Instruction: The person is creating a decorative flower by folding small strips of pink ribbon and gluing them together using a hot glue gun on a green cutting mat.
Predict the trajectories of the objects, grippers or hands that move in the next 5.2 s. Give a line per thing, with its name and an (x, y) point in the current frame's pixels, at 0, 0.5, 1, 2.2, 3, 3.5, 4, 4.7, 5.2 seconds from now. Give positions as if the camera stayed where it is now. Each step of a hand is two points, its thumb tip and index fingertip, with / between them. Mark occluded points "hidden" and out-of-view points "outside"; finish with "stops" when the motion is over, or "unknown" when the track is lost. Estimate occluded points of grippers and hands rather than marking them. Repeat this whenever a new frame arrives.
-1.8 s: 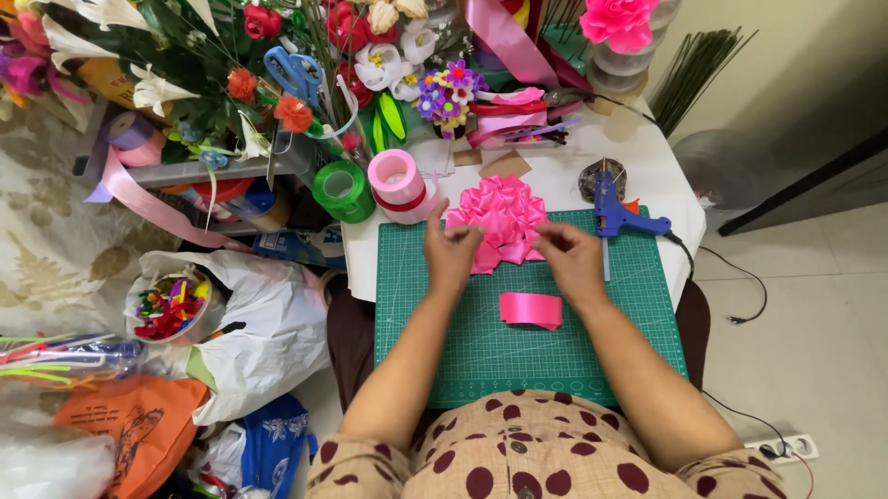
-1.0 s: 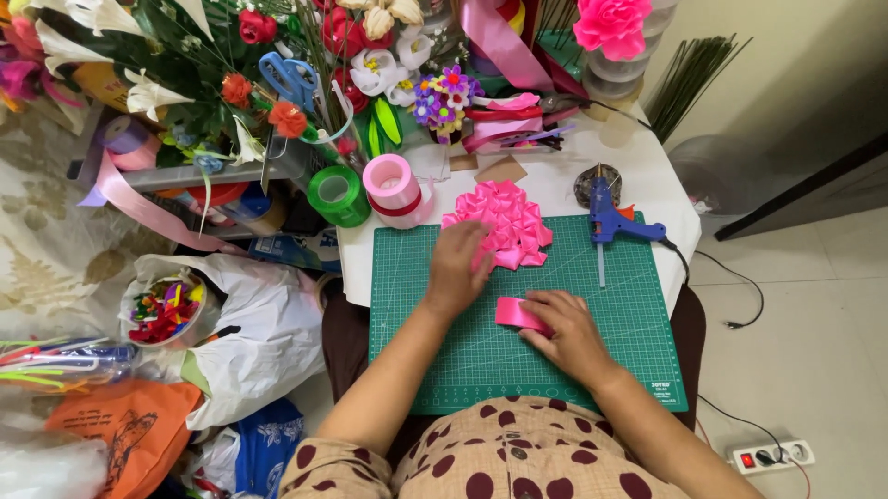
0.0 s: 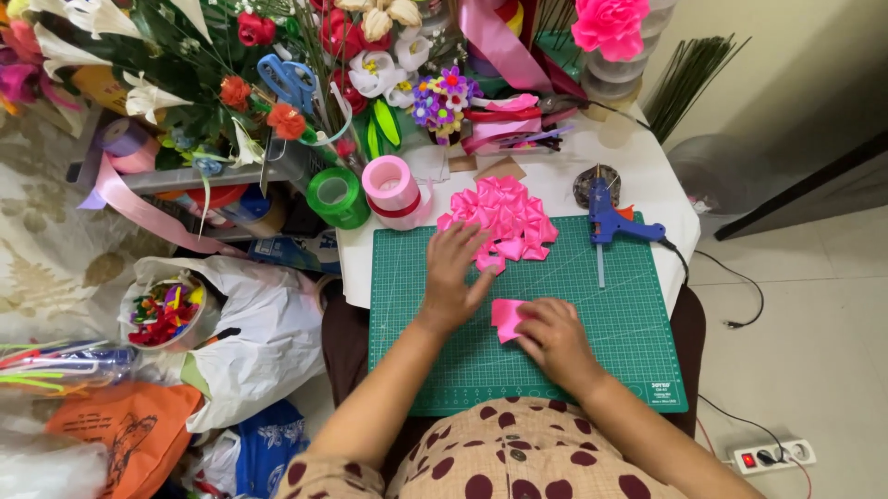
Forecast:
blue hot glue gun: (606, 219) (606, 219) (606, 219) (630, 264) (584, 322) (586, 322) (584, 318) (573, 338) (570, 335)
stack of pink ribbon strips: (513, 319) (526, 301) (498, 308) stops
single pink ribbon strip: hidden hidden (499, 282) (482, 295) (489, 307) (491, 308) (491, 306) (466, 272) (466, 273)
left hand: (498, 268)/(490, 232) (524, 312)/(508, 281) (501, 298)/(482, 282) (481, 307)/(466, 274) (490, 314)/(480, 286) (492, 312)/(482, 290) (492, 314)/(483, 290) (469, 285)/(446, 257) (472, 286)/(447, 263)
right hand: (516, 336)/(518, 331) (537, 288)/(535, 279) (561, 283)/(572, 268) (611, 279)/(611, 269) (571, 340)/(574, 319) (573, 340)/(576, 321) (574, 333)/(576, 320) (567, 357)/(567, 338) (565, 354)/(565, 341)

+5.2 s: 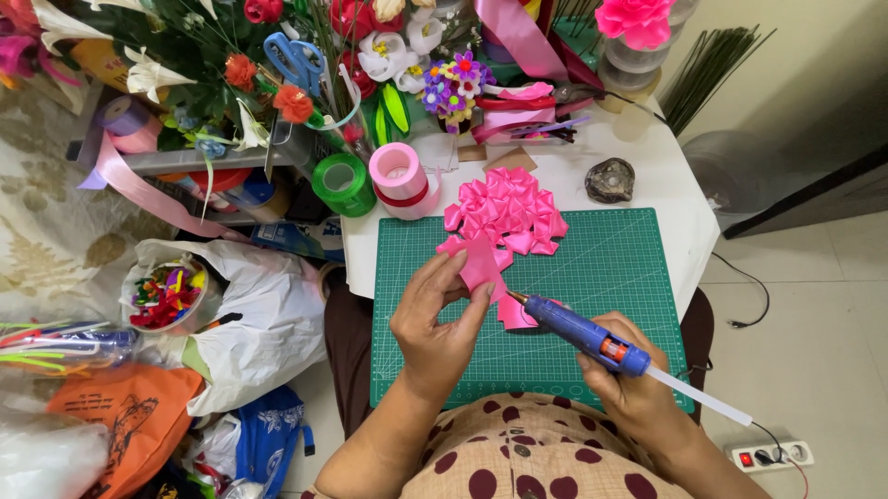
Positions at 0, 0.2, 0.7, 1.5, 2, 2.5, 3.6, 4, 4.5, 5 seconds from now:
blue hot glue gun: (586, 335) (585, 335) (584, 334) (621, 201) (617, 207) (621, 215) stops
single pink ribbon strip: (481, 269) (482, 268) (483, 267) (480, 266) (500, 276) (540, 331) (527, 283) (520, 284) (517, 289) (512, 297)
left hand: (486, 282)/(462, 258) (487, 284)/(463, 259) (488, 284)/(464, 259) (469, 277)/(453, 245) (490, 289)/(483, 259) (523, 348)/(533, 312) (518, 294)/(517, 304) (523, 291)/(524, 297) (522, 295)/(529, 275) (535, 300)/(521, 261)
right hand: (579, 354)/(579, 340) (579, 355)/(578, 343) (577, 354)/(579, 344) (635, 223)/(639, 189) (647, 226)/(651, 185) (559, 299)/(548, 279) (554, 302)/(552, 304) (551, 292)/(554, 293) (544, 289)/(547, 293) (536, 294)/(545, 299)

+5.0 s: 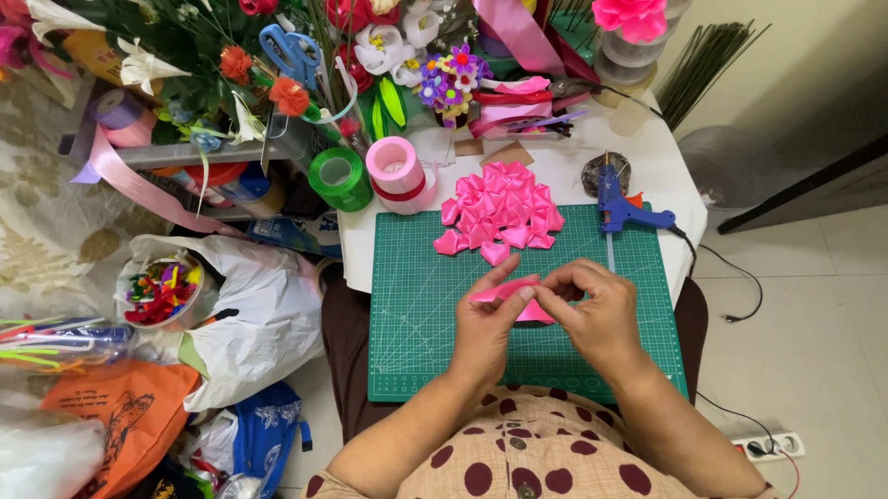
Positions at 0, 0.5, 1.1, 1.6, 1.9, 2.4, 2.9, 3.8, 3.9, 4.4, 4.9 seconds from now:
single pink ribbon strip: (508, 290) (493, 283) (505, 270) (493, 275) (503, 268) (518, 289) (516, 298) (511, 307) (511, 307) (510, 306) (517, 293)
left hand: (531, 292)/(516, 254) (519, 285)/(487, 241) (529, 292)/(491, 245) (514, 286)/(482, 251) (515, 280)/(484, 249) (514, 303)/(493, 250) (507, 297)/(501, 258) (506, 299)/(501, 254) (507, 299)/(502, 252) (508, 298)/(499, 252) (514, 283)/(479, 234)
right hand: (532, 286)/(541, 291) (522, 306)/(528, 289) (534, 282)/(530, 293) (519, 293)/(516, 302) (524, 289)/(520, 295) (529, 285)/(534, 256) (542, 284)/(531, 270) (542, 301)/(525, 297) (538, 303)/(521, 297) (535, 302)/(521, 299) (526, 305)/(523, 300)

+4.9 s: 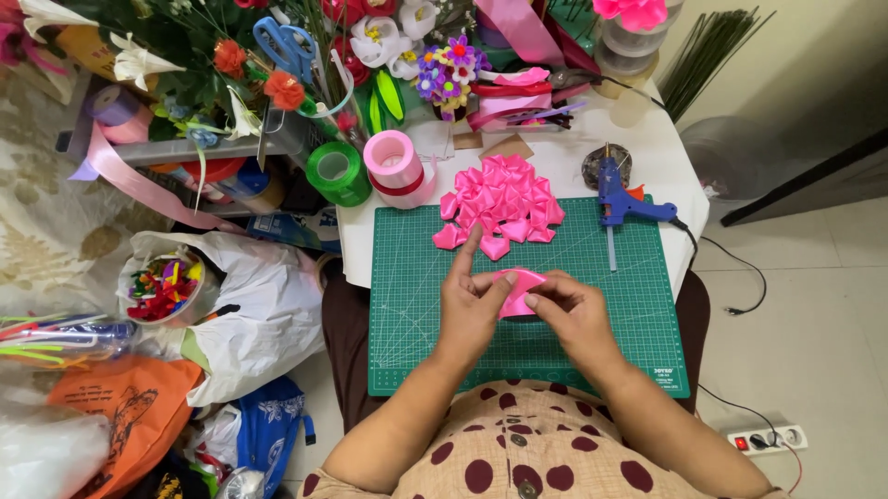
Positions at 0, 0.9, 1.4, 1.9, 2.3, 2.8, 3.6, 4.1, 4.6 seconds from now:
blue hot glue gun: (616, 200) (616, 200) (616, 200) (616, 202) (619, 209) (577, 305) (573, 300) (573, 301) (583, 301)
single pink ribbon strip: (518, 287) (518, 291) (530, 286) (500, 263) (491, 254) stops
left hand: (514, 277)/(479, 228) (515, 281)/(466, 231) (525, 294)/(487, 243) (496, 281)/(465, 242) (483, 271)/(446, 231) (485, 269)/(436, 221) stops
right hand: (526, 300)/(523, 294) (535, 291)/(532, 286) (545, 270)/(547, 263) (647, 225)/(649, 186) (619, 231)/(631, 202) (571, 319)/(572, 306) (570, 310)/(570, 308) stops

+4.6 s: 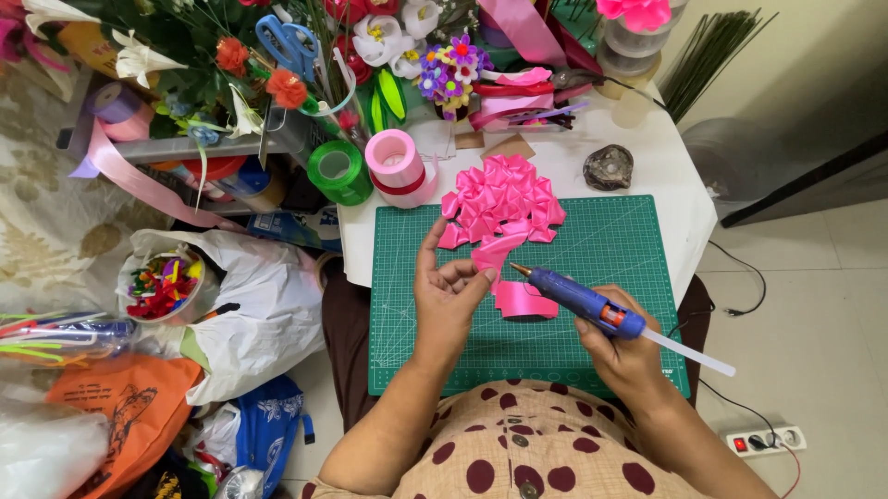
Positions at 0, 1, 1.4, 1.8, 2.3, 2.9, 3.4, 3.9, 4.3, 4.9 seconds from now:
blue hot glue gun: (586, 302) (588, 298) (585, 298) (600, 234) (608, 191) (610, 202) stops
single pink ribbon strip: (494, 254) (503, 257) (502, 257) (493, 255) (487, 249) (501, 258) (502, 259) (504, 260) (509, 265) (522, 271)
left hand: (491, 274)/(440, 222) (503, 277)/(493, 253) (502, 277)/(492, 252) (493, 272)/(486, 255) (490, 267)/(478, 248) (505, 276)/(492, 253) (509, 275)/(502, 266) (509, 276)/(499, 259) (510, 281)/(497, 252) (513, 289)/(489, 240)
right hand: (576, 312)/(579, 308) (580, 307)/(581, 306) (576, 306)/(580, 306) (593, 252)/(611, 233) (629, 214)/(633, 178) (511, 293)/(511, 295) (513, 287)/(517, 287) (517, 280)/(522, 280) (517, 282)/(524, 282) (512, 288)/(521, 284)

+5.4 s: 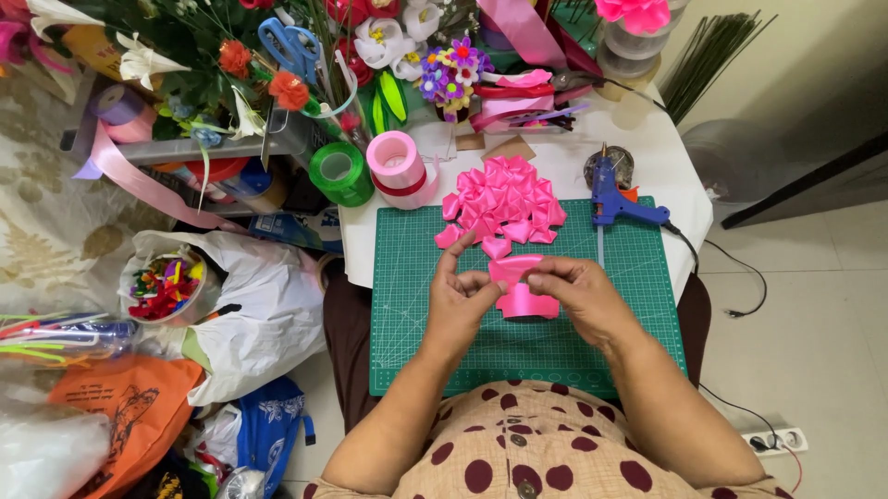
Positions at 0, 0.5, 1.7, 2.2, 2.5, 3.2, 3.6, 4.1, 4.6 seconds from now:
single pink ribbon strip: (513, 270) (523, 282) (516, 290) (513, 289) (514, 289) (505, 290) (502, 283) (511, 275) (514, 284)
left hand: (505, 285)/(475, 235) (517, 300)/(504, 250) (516, 286)/(491, 239) (515, 285)/(489, 239) (518, 284)/(490, 237) (502, 282)/(484, 251) (501, 273)/(481, 247) (513, 272)/(496, 242) (517, 282)/(484, 234)
right hand: (525, 282)/(526, 273) (531, 272)/(540, 244) (529, 286)/(528, 269) (529, 288)/(525, 271) (530, 289)/(524, 272) (527, 301)/(508, 293) (542, 280)/(536, 246) (523, 276)/(520, 271) (517, 290)/(519, 291)

